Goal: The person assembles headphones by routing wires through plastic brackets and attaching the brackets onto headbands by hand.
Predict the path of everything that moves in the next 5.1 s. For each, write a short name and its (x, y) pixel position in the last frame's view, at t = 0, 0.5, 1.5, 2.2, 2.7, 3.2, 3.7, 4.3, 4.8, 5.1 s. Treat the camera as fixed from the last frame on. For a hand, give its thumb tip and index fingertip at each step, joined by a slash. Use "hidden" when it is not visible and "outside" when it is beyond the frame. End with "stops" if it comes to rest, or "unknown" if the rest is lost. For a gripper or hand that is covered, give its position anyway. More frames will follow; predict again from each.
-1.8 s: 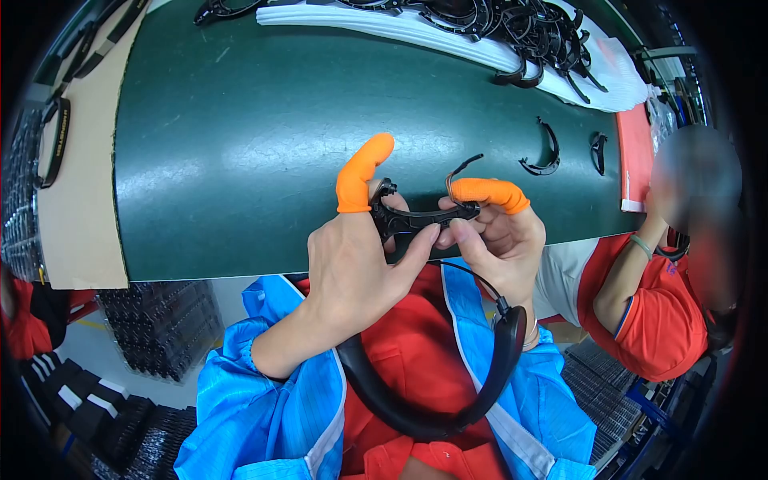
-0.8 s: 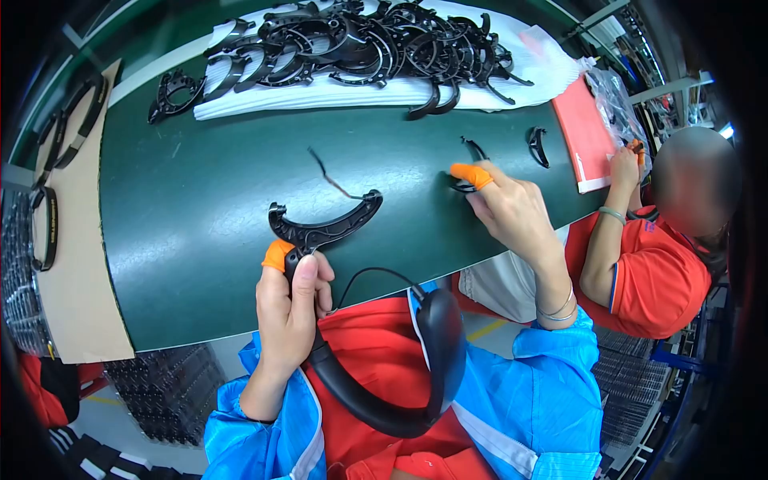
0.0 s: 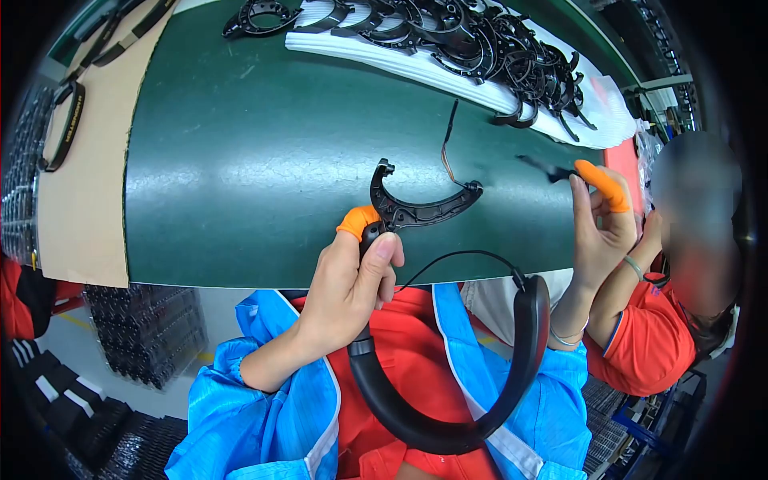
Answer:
black padded headband: (426, 434) (440, 437) (421, 446) (421, 442) (427, 439) (416, 399) (413, 59) outside outside outside
black C-shaped bracket: (418, 214) (417, 212) (414, 238) (419, 245) (419, 249) (360, 210) (305, 27) outside outside outside
curved black bracket cover: (552, 172) (452, 220) (433, 228) (437, 234) (424, 243) (359, 193) hidden hidden hidden hidden
black padded headband: (132, 36) (132, 36) (132, 36) (132, 36) (132, 36) (132, 36) (132, 36) (168, 10) (494, 34) (531, 177)
left hand: (384, 235)/(390, 257) (386, 236)/(392, 249) (402, 254)/(403, 243) (410, 259)/(404, 238) (397, 234)/(394, 220) (315, 206)/(317, 176) (156, 39)/(144, 28) (133, 35)/(119, 21) (179, 186)/(179, 122) (241, 164)/(295, 133)
right hand: (573, 182)/(587, 167) (495, 214)/(510, 197) (474, 221)/(470, 189) (458, 238)/(447, 214) (439, 246)/(431, 223) (473, 205)/(452, 162) outside/(427, 2) outside (500, 7)/(429, 17) (511, 200)/(460, 185)

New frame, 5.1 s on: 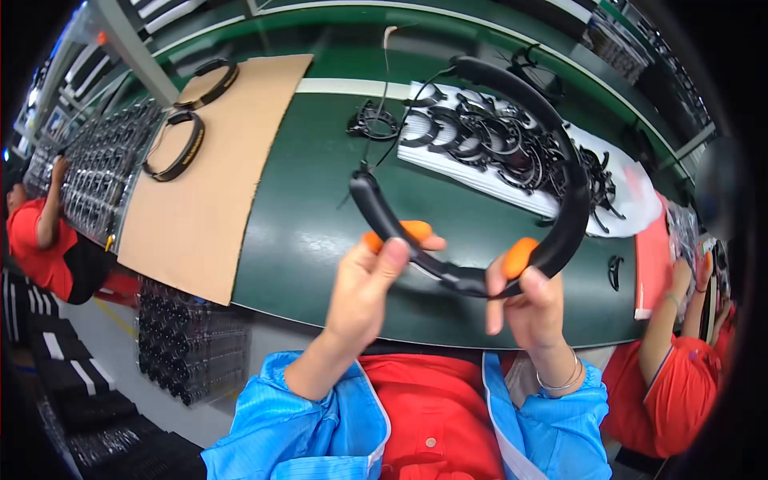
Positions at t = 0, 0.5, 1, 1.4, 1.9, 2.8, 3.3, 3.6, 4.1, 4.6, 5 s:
black padded headband: (546, 262) (427, 434) (428, 428) (436, 396) (439, 415) (438, 435) (445, 435) (442, 450) (456, 447) (515, 386) (452, 448)
black C-shaped bracket: hidden hidden hidden (550, 173) (559, 216) (582, 216) (569, 242) (506, 289) (490, 299) (493, 312) (491, 300)
left hand: (398, 242)/(421, 229) (350, 224)/(373, 220) (470, 300)/(483, 287) (471, 299)/(480, 286) (480, 309)/(487, 300) (480, 313)/(486, 306) (484, 313)/(491, 306) (484, 317)/(485, 299) (473, 317)/(478, 292) (474, 329)/(485, 296) (458, 323)/(467, 293)
right hand: (531, 273)/(508, 267) (469, 405)/(462, 385) (537, 172)/(548, 168) (558, 177)/(561, 173) (594, 213)/(576, 207) (614, 216)/(593, 206) (599, 234)/(576, 228) (529, 288)/(525, 277) (512, 297)/(508, 285) (505, 318)/(498, 300) (510, 320)/(513, 303)

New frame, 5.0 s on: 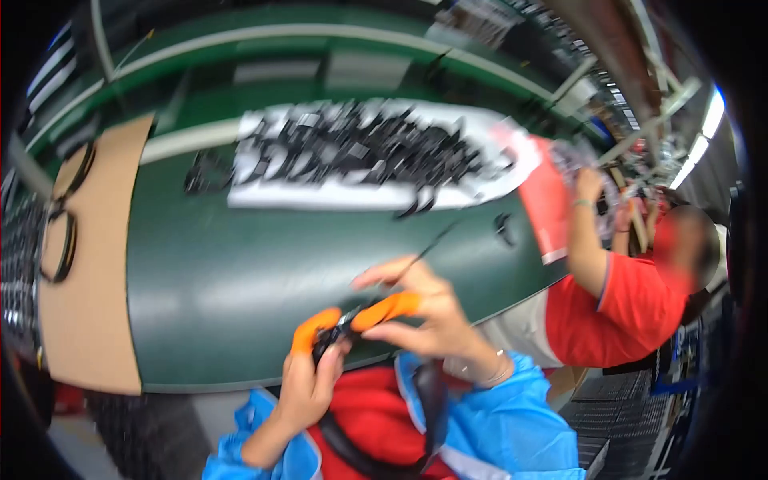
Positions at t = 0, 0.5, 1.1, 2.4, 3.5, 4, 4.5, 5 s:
black padded headband: (378, 468) (383, 456) (381, 461) (373, 453) (372, 452) (374, 453) stops
black C-shaped bracket: (350, 319) (344, 325) (339, 331) (347, 323) (351, 320) (331, 333) stops
left hand: (330, 350)/(329, 317) (335, 339)/(326, 317) (326, 344)/(319, 324) (347, 324)/(337, 283) (335, 323)/(330, 317) (340, 346)/(301, 294) (349, 340)/(307, 301) (344, 340)/(305, 300)
right hand: (374, 335)/(368, 317) (367, 335)/(369, 322) (356, 346)/(356, 334) (364, 321)/(362, 305) (363, 323)/(354, 304) (360, 324)/(356, 303) (360, 328)/(359, 306) (360, 330)/(361, 306)

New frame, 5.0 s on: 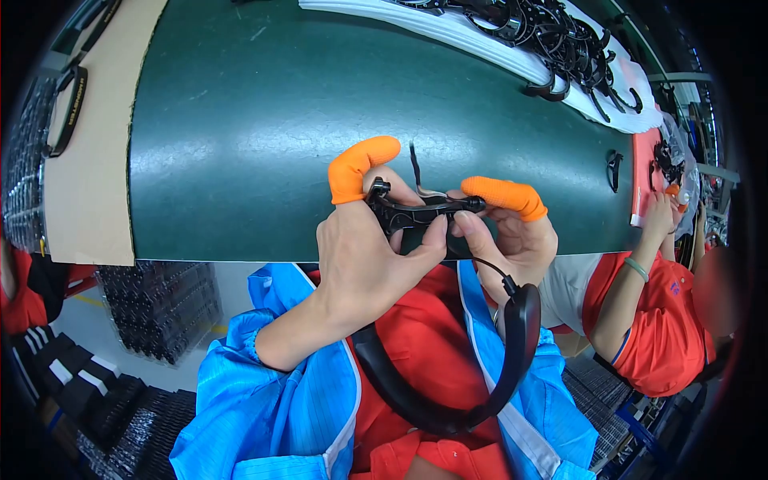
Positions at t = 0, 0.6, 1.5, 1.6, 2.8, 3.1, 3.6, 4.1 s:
black padded headband: (426, 415) (423, 415) (434, 422) (436, 422) (440, 418) (434, 420) (450, 421) (443, 435)
black C-shaped bracket: (418, 215) (419, 215) (454, 215) (460, 211) (470, 180) (467, 181) (463, 171) (449, 166)
curved black bracket cover: (613, 169) (613, 169) (613, 169) (613, 169) (607, 168) (595, 167) (611, 160) (555, 163)
left hand: (424, 227)/(389, 153) (422, 226)/(371, 135) (421, 240)/(410, 219) (426, 234)/(417, 224) (453, 192)/(444, 222) (447, 192)/(439, 225) (426, 187)/(420, 210) (413, 183)/(414, 214)
right hand: (456, 221)/(470, 187) (464, 222)/(472, 184) (496, 219)/(513, 185) (504, 215)/(521, 181) (612, 142)/(632, 145) (598, 171)/(612, 156) (607, 147)/(613, 136) (593, 155)/(600, 133)

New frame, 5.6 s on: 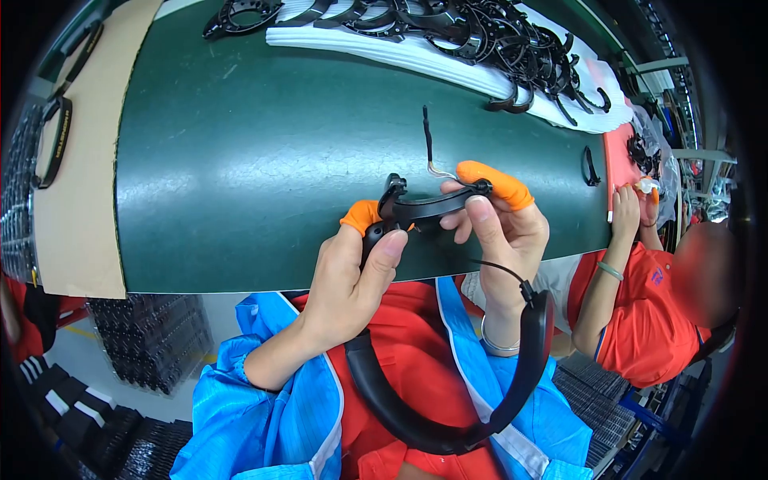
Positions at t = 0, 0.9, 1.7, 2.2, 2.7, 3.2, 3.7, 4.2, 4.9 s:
black padded headband: (426, 434) (421, 441) (413, 440) (356, 375) outside outside stops
black C-shaped bracket: (420, 216) (423, 234) (417, 238) (229, 148) outside outside outside outside hidden
curved black bracket cover: (430, 206) (431, 226) (419, 233) (186, 148) hidden hidden hidden hidden hidden
black padded headband: (60, 142) (60, 142) (60, 142) (60, 142) (55, 145) (65, 118) (295, 143) (357, 351) (421, 416)
left hand: (401, 236)/(397, 228) (406, 259)/(403, 236) (386, 237)/(388, 205) (205, 170)/(202, 164) (60, 149)/(39, 148) (45, 172)/(22, 156) (140, 198)/(94, 155) (255, 160)/(291, 119) (174, 187)/(233, 158)
right hand: (469, 202)/(470, 165) (447, 226)/(437, 207) (432, 235)/(428, 214) (522, 251)/(417, 162) outside outside (419, 17)/(348, 16) (354, 215)/(319, 225) (385, 271)/(402, 337)

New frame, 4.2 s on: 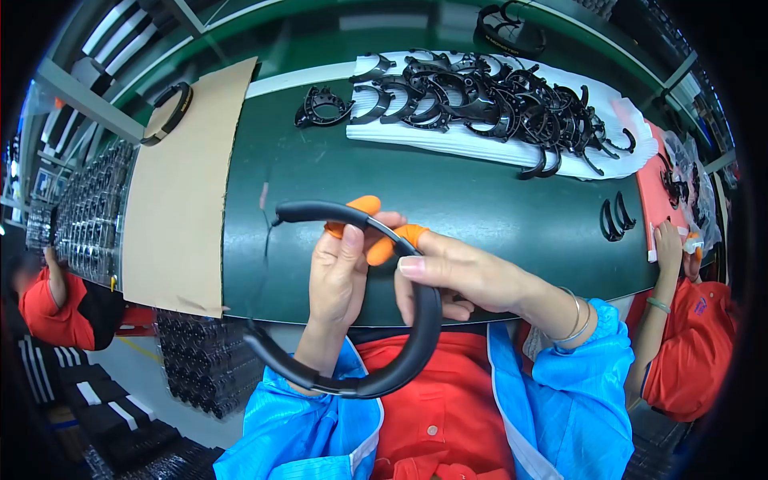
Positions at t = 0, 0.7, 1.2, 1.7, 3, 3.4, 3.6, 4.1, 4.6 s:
black padded headband: (408, 360) (452, 417) (426, 427) (447, 425) (446, 441) (451, 448) (452, 441) (448, 446) (440, 443)
black C-shaped bracket: (534, 168) (534, 168) (536, 171) (546, 150) (472, 267) (475, 275) (477, 265) (465, 275) (451, 277)
left hand: (350, 228)/(371, 202) (301, 239)/(337, 226) (420, 263)/(444, 251) (453, 279)/(466, 273) (450, 296)/(446, 262) (449, 311)/(442, 304) (456, 303)/(440, 305) (445, 296)/(446, 262) (434, 297)/(437, 268)
right hand: (408, 261)/(389, 271) (433, 306)/(445, 358) (543, 180)/(544, 167) (566, 139)/(568, 128) (501, 263)/(493, 245) (495, 277)/(491, 261) (496, 268)/(492, 255) (468, 298)/(472, 245) (467, 309)/(469, 291)

